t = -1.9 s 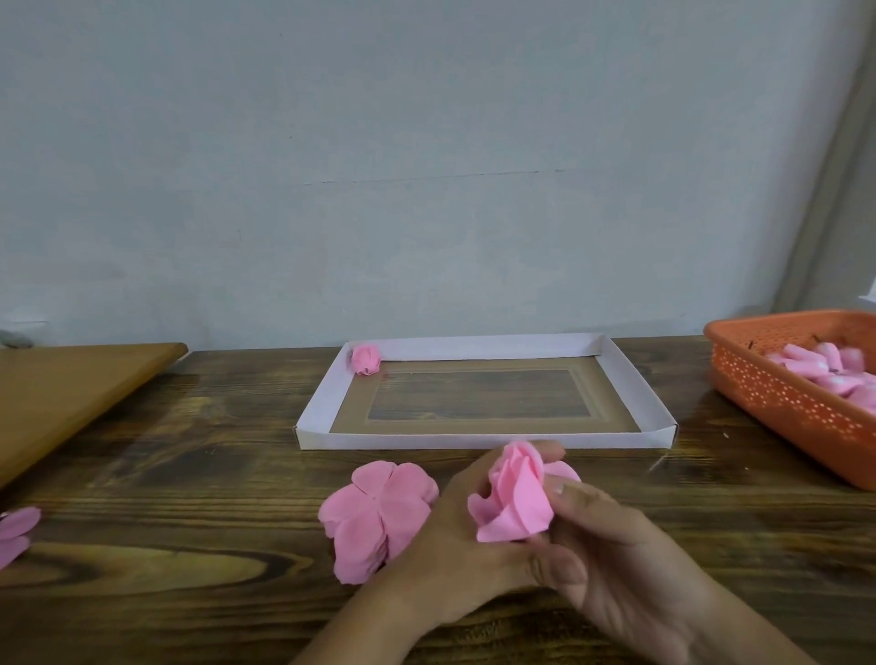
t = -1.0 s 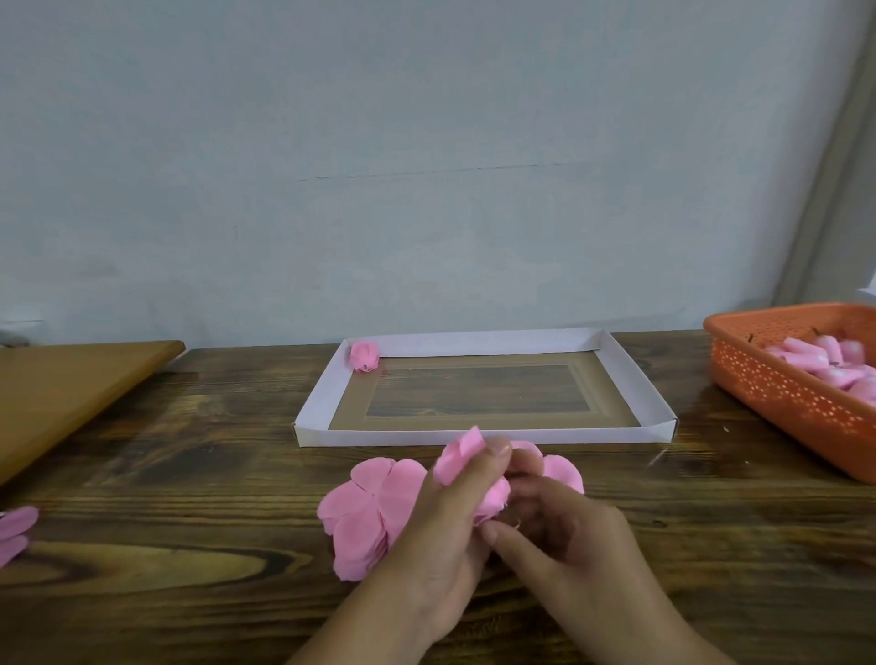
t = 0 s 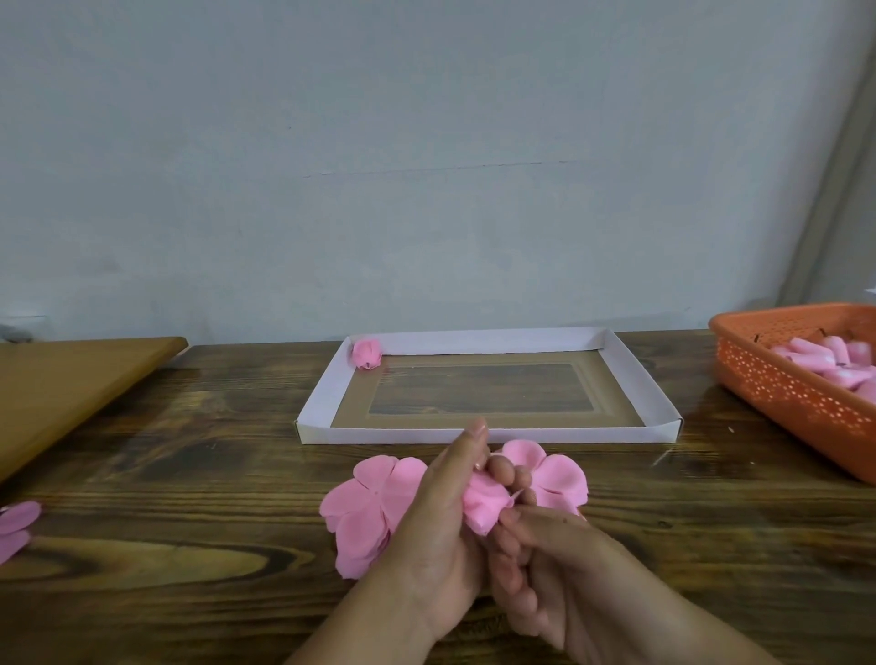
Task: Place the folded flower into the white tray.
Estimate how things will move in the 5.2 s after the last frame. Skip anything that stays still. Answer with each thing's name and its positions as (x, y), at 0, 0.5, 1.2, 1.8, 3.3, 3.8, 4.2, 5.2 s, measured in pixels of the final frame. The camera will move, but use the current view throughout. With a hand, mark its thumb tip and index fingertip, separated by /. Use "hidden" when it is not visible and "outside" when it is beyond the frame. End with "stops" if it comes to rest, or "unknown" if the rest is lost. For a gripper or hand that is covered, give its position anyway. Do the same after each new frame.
folded pink flower: (483, 500) (493, 502) (481, 505) (483, 514) (473, 528) (484, 526) (480, 533) (541, 442)
left hand: (495, 423)/(503, 480) (508, 421)/(519, 484) (490, 420)/(493, 488) (478, 422)/(480, 484) (466, 421)/(468, 479) (478, 426)/(481, 484) (473, 423)/(482, 475) (459, 398)/(484, 419)
right hand: (497, 517)/(505, 555) (499, 516)/(470, 504) (484, 515)/(499, 570) (486, 528)/(473, 584) (479, 539)/(484, 580) (477, 539)/(488, 569) (472, 534)/(497, 597) (552, 470)/(533, 443)

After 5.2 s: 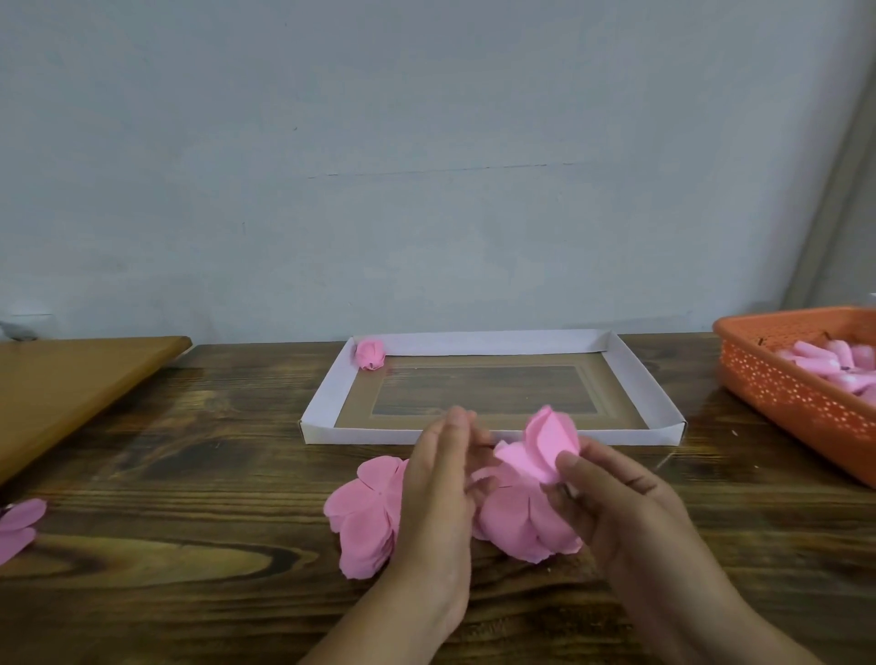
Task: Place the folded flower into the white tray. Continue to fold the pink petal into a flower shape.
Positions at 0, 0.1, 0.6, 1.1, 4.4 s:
folded pink flower: (546, 444) (570, 434) (547, 446) (511, 457) (397, 351)
left hand: (466, 399)/(489, 421) (515, 438)/(512, 440) unknown
right hand: (558, 472)/(539, 444) (578, 452)/(570, 424) (542, 484)/(523, 436) (522, 503)/(523, 459) (560, 523)/(534, 473)

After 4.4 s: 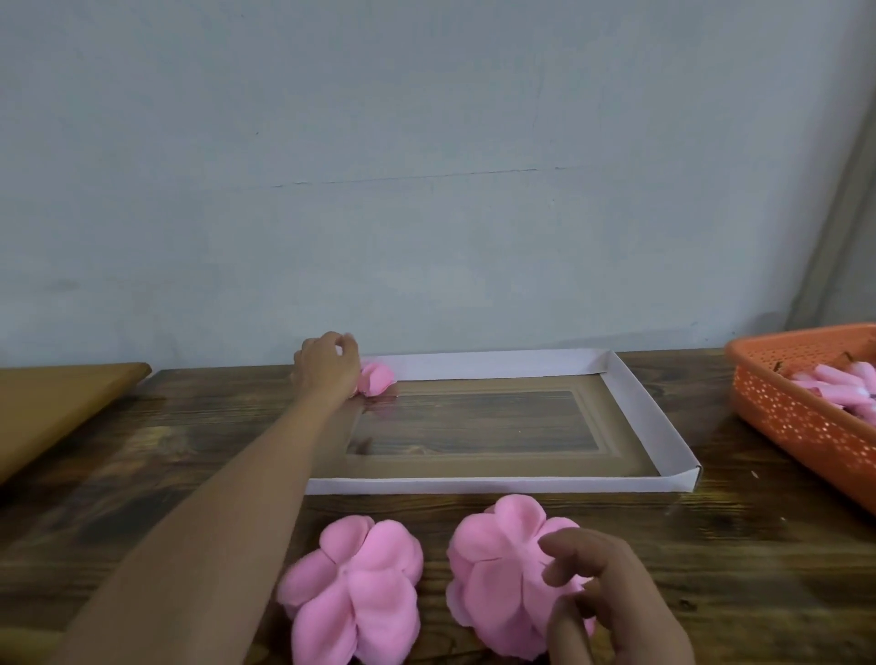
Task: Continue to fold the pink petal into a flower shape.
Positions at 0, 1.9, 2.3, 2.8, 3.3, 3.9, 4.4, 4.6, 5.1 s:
pink foam flower bud: hidden hidden hidden hidden hidden (509, 562) (589, 505) (605, 485) (582, 511)

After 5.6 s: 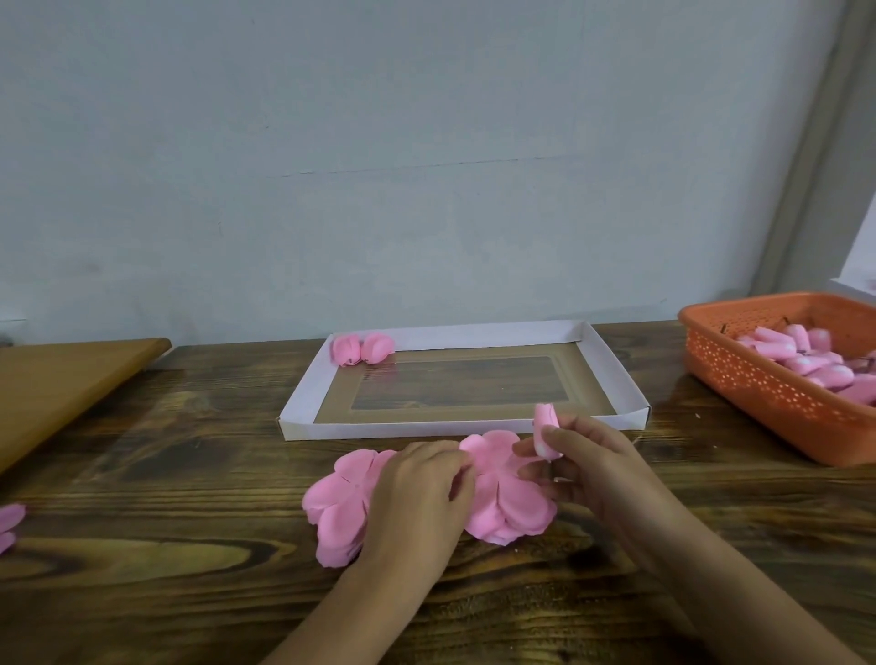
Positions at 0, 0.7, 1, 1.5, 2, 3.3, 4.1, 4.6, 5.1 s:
pink foam flower bud: (546, 431) (539, 439) (536, 442) (534, 432) (529, 433) (506, 450) (517, 443) stops
left hand: (467, 475)/(473, 473) (472, 429)/(475, 433) (492, 458)/(492, 445) (477, 453)/(472, 427) (484, 461)/(502, 450) (488, 454)/(512, 463) (473, 464)/(519, 455) (479, 479)/(520, 447) (496, 469)/(513, 453)
right hand: (540, 430)/(525, 430) (527, 437)/(519, 439) (528, 444)/(513, 441) (527, 439)/(520, 428) (521, 446)/(517, 427) (503, 462)/(490, 429) (509, 454)/(510, 446) stops

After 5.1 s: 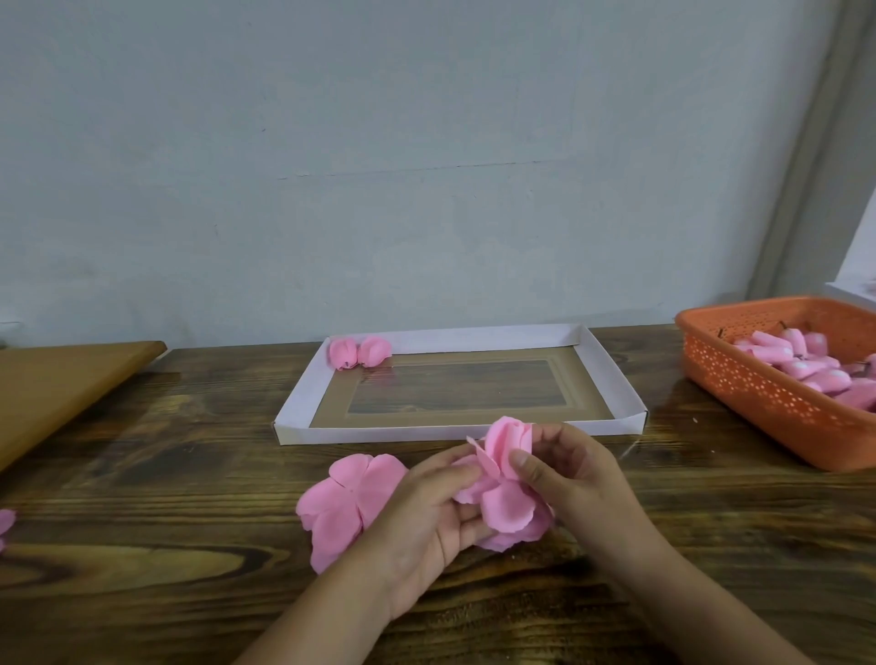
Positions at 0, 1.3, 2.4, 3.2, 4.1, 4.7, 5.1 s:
left hand: (493, 475)/(510, 458) (495, 475)/(490, 448) (480, 478)/(484, 442) (485, 474)/(489, 448) (489, 461)/(495, 446) (469, 458)/(482, 457) (454, 445)/(486, 450)
right hand: (511, 455)/(507, 445) (508, 461)/(500, 432) (509, 464)/(496, 448) (502, 463)/(491, 444) (505, 464)/(496, 445) (504, 471)/(496, 455) (502, 473)/(493, 457)

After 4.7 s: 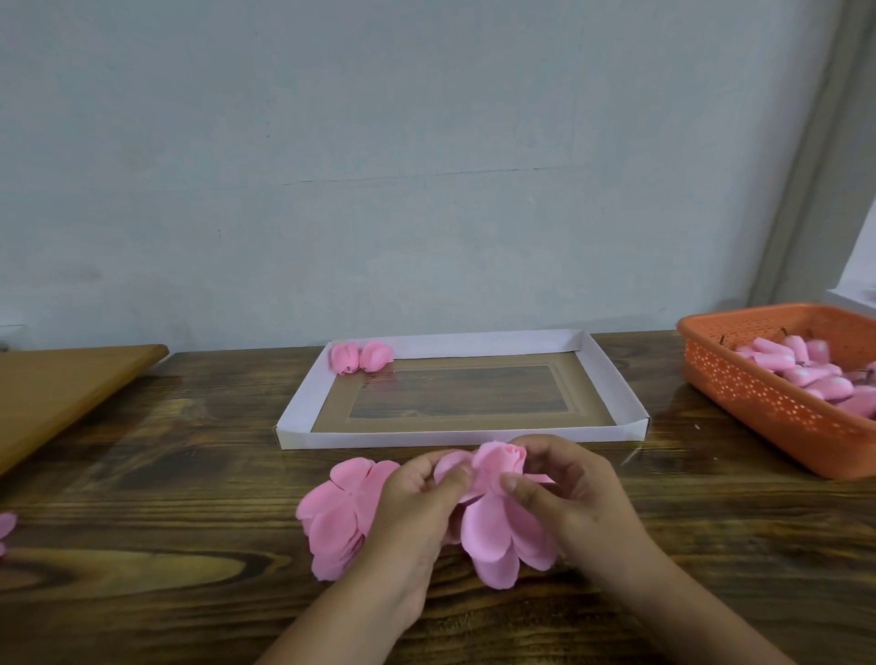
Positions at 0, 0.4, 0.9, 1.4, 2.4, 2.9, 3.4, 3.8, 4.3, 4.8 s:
pink foam flower bud: (508, 465) (507, 464) (508, 457) (506, 459) (508, 465) (533, 441) (510, 458) (517, 453) (507, 453) (501, 455)
pink five-lobed petal sheet: (497, 498) (496, 500) (500, 498) (499, 500) (500, 503) (513, 489) (502, 501) stops
left hand: (471, 464)/(483, 463) (456, 450)/(488, 456) (479, 452)/(495, 443) (473, 460)/(501, 447) (476, 459)/(497, 448) (478, 478)/(491, 462) (475, 461)/(491, 458) (482, 471)/(506, 455) (492, 478)/(492, 455) (496, 477)/(497, 465)
right hand: (506, 478)/(498, 461) (504, 480)/(495, 463) (507, 468)/(497, 456) (506, 472)/(495, 456) (501, 481)/(490, 455) (524, 454)/(520, 437) (503, 474)/(499, 457) (505, 470)/(503, 456) (507, 474)/(490, 447) (503, 466)/(480, 453)

